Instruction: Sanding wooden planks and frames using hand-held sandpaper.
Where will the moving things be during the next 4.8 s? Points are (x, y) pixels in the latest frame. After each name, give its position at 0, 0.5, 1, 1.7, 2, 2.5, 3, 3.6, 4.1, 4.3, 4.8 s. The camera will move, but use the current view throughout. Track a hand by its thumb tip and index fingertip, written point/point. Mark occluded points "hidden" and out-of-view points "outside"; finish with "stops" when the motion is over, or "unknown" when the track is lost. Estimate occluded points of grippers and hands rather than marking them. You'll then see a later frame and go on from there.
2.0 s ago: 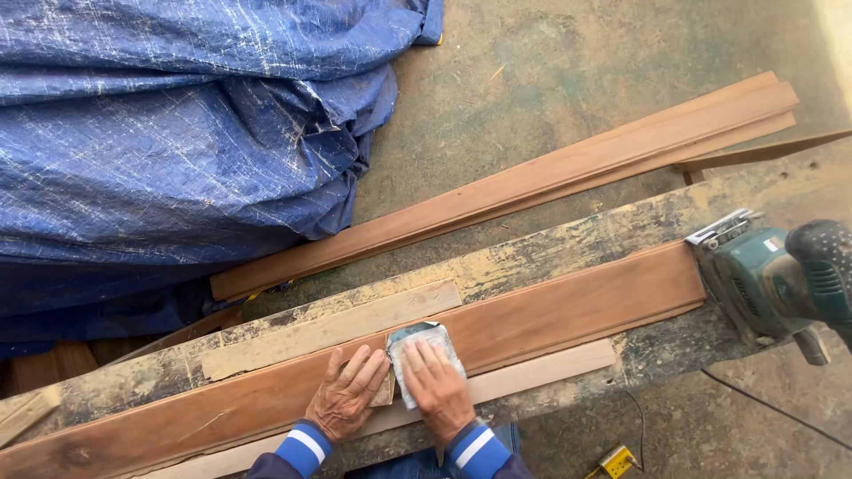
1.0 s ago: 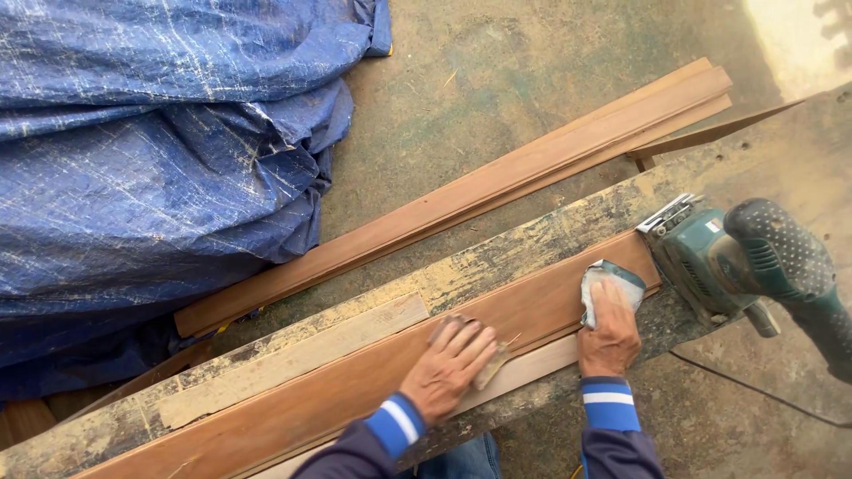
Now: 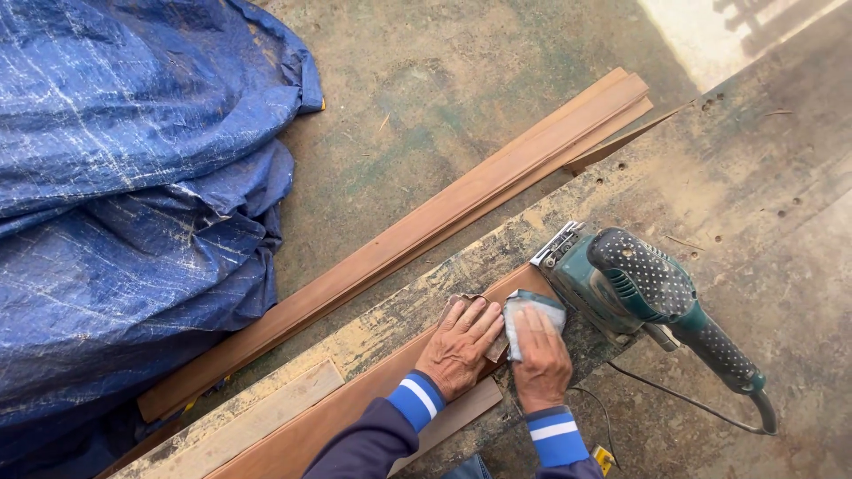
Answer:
folded white and teal sandpaper: (534, 318) (440, 365) (424, 393) (434, 393) (535, 316) (674, 271) (573, 304) (479, 350) (459, 318) (519, 274) (558, 307)
worn brown sanding pad: (479, 326) (369, 410) (363, 419) (379, 412) (368, 412) (373, 411) (378, 408) (369, 411) (369, 414) (369, 413) (518, 301)
teal and black electric sander: (620, 285) (620, 285) (620, 285) (620, 285) (620, 285) (607, 279) (622, 262) stops
left hand: (484, 357)/(496, 316) (364, 430)/(383, 394) (373, 443)/(389, 404) (381, 436)/(397, 395) (368, 438)/(385, 404) (373, 433)/(387, 405) (381, 436)/(393, 404) (376, 430)/(384, 406) (373, 429)/(384, 407) (375, 427)/(385, 405) (522, 328)/(540, 292)
right hand: (522, 331)/(521, 308) (433, 382)/(428, 361) (407, 409)/(409, 388) (426, 406)/(423, 380) (540, 314)/(541, 307) (689, 291)/(698, 291) (573, 319)/(585, 302) (480, 354)/(484, 332) (449, 331)/(447, 311) (503, 289)/(507, 268) (559, 330)/(560, 301)

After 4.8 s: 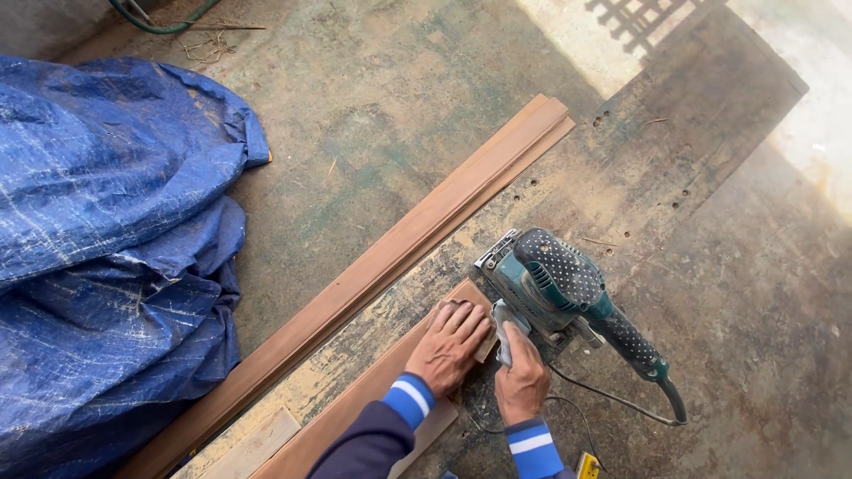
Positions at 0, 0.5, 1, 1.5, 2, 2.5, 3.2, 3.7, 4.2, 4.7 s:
folded white and teal sandpaper: (509, 329) (533, 386) (532, 391) (541, 395) (545, 401) (549, 407) (517, 394) (544, 415) (539, 407) (537, 400)
worn brown sanding pad: (469, 329) (491, 314) (486, 320) (468, 344) (443, 365) (454, 343) (470, 297) (453, 329) (444, 357) (363, 401)
left hand: (476, 354)/(487, 317) (488, 343)/(501, 308) (482, 347)/(499, 311) (469, 366)/(488, 333) (445, 398)/(461, 353) (454, 374)/(468, 332) (476, 322)/(483, 286) (459, 353)/(466, 313) (441, 380)/(458, 342) (365, 423)/(373, 382)
right hand: (512, 351)/(509, 322) (536, 400)/(540, 374) (538, 408)/(540, 381) (543, 411)/(547, 385) (546, 414)/(550, 389) (550, 418)/(553, 396) (522, 408)/(523, 383) (548, 428)/(553, 409) (542, 417)/(546, 397) (540, 413)/(541, 393)

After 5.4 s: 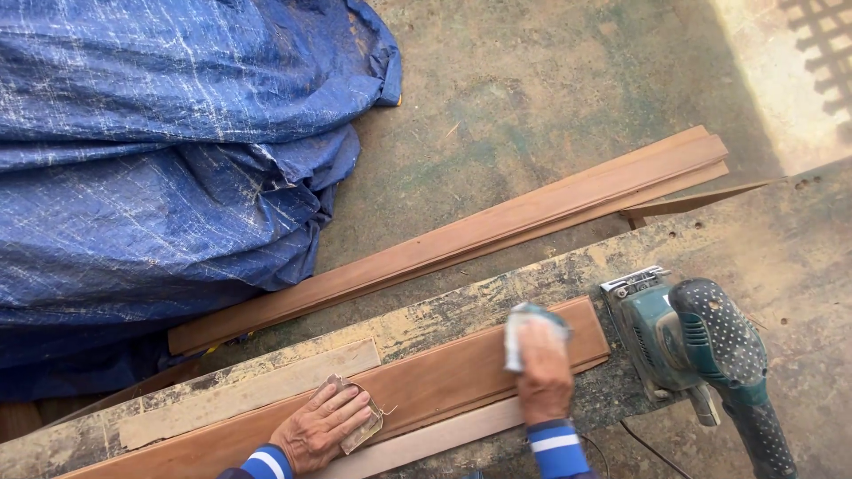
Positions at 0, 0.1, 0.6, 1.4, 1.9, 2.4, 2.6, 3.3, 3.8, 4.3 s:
folded white and teal sandpaper: (534, 334) (577, 328) (585, 333) (590, 339) (638, 427) (640, 436) (632, 461) (640, 438) (336, 417) (404, 377)
worn brown sanding pad: (350, 412) (354, 415) (391, 401) (423, 394) (501, 355) (568, 337) (484, 374) (323, 414) (275, 432) (272, 444)
left hand: (345, 434)/(368, 408) (348, 438)/(370, 409) (388, 419)/(408, 387) (415, 420)/(445, 392) (491, 382)/(521, 351) (559, 363)/(591, 334) (479, 394)/(510, 367) (316, 439)/(342, 403) (276, 459)/(296, 425) (266, 469)/(282, 435)
right hand: (530, 347)/(530, 324) (553, 342)/(556, 320) (581, 346)/(570, 324) (587, 364)/(582, 332) (632, 440)/(642, 418) (635, 449)/(647, 427) (631, 472)/(640, 451) (632, 448)/(641, 425) (334, 426)/(326, 404) (401, 393)/(395, 372)

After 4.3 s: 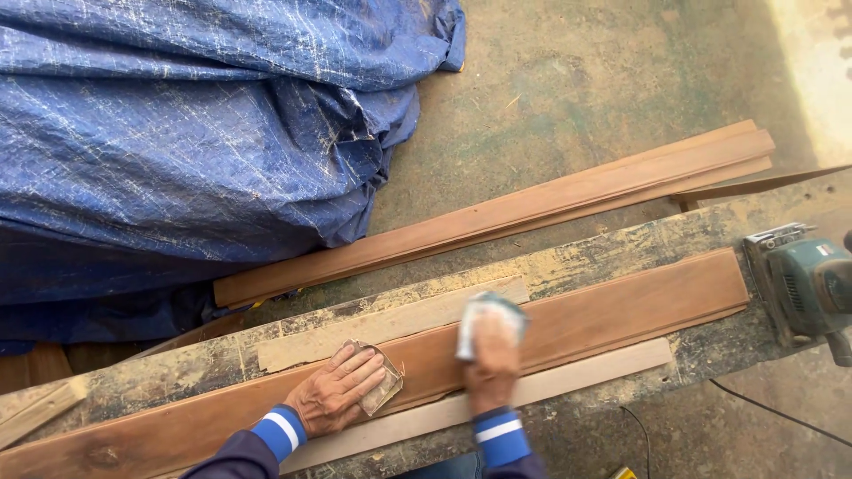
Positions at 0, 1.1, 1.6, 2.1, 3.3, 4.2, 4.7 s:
folded white and teal sandpaper: (490, 323) (645, 309) (644, 313) (657, 314) (698, 415) (698, 423) (685, 356)
worn brown sanding pad: (369, 377) (583, 326) (577, 329) (532, 337) (581, 322) (692, 274) (416, 376)
left hand: (360, 402)/(381, 367) (574, 348)/(594, 321) (580, 347)/(595, 320) (532, 349)/(546, 323) (576, 341)/(600, 317) (683, 297)/(704, 269) (416, 397)/(425, 360)
right hand: (485, 339)/(482, 317) (635, 335)/(631, 301) (634, 333)/(631, 306) (649, 329)/(645, 305) (695, 427)/(702, 408) (699, 435)/(702, 421) (686, 368)/(685, 345)

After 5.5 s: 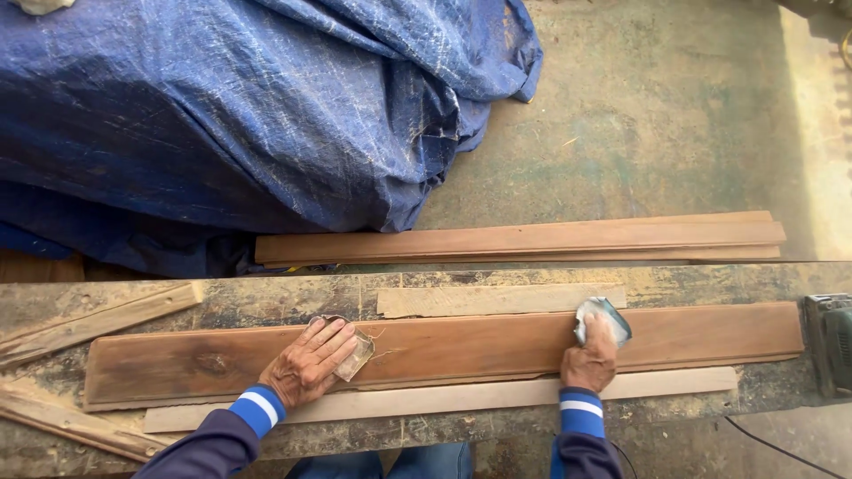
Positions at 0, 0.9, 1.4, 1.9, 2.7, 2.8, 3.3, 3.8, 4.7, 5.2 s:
folded white and teal sandpaper: (600, 322) (513, 358) (465, 361) (500, 348) (489, 315) (560, 314) (429, 317) (493, 362) (377, 344) (414, 332)
worn brown sanding pad: (341, 349) (333, 352) (332, 351) (368, 332) (373, 339) (369, 338) (373, 341) (294, 366) stops
left hand: (335, 375)/(353, 338) (332, 378)/(347, 340) (336, 377)/(347, 343) (393, 338)/(370, 316) (397, 337)/(369, 322) (398, 339)/(368, 321) (397, 343)/(368, 324) (319, 373)/(293, 349) stops
right hand: (583, 341)/(578, 313) (498, 370)/(501, 352) (468, 380)/(454, 357) (521, 368)/(492, 352) (508, 333)/(477, 324) (577, 329)/(548, 321) (450, 341)/(420, 327) (504, 379)/(475, 369) (388, 372)/(361, 352) (419, 365)/(398, 336)

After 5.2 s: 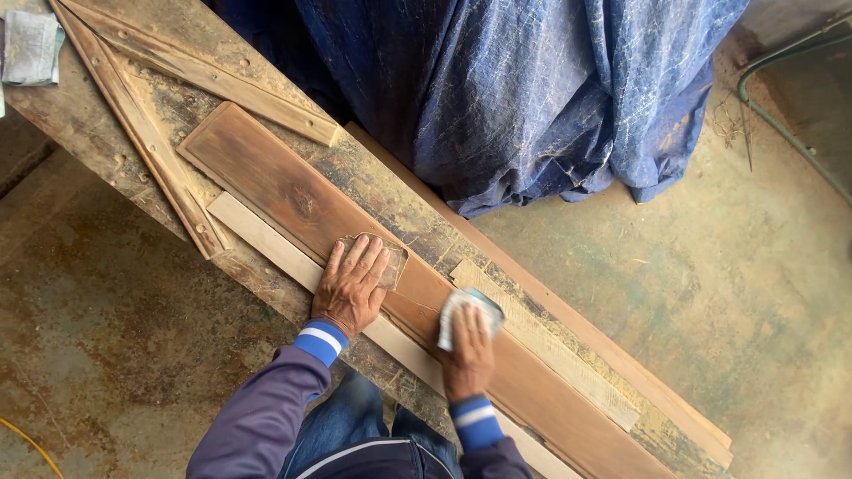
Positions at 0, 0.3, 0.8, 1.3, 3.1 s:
folded white and teal sandpaper: (469, 317) (592, 404) (464, 336) (465, 340) outside
worn brown sanding pad: (374, 261) (374, 255) (379, 259) (375, 254) (599, 417)
left hand: (382, 284)/(385, 250) (385, 279)/(387, 245) (388, 279)/(391, 244) (384, 279)/(386, 243) (598, 426)/(598, 404)
right hand: (447, 343)/(457, 309) (579, 419)/(584, 394) (458, 358)/(452, 330) (455, 365)/(452, 330) outside

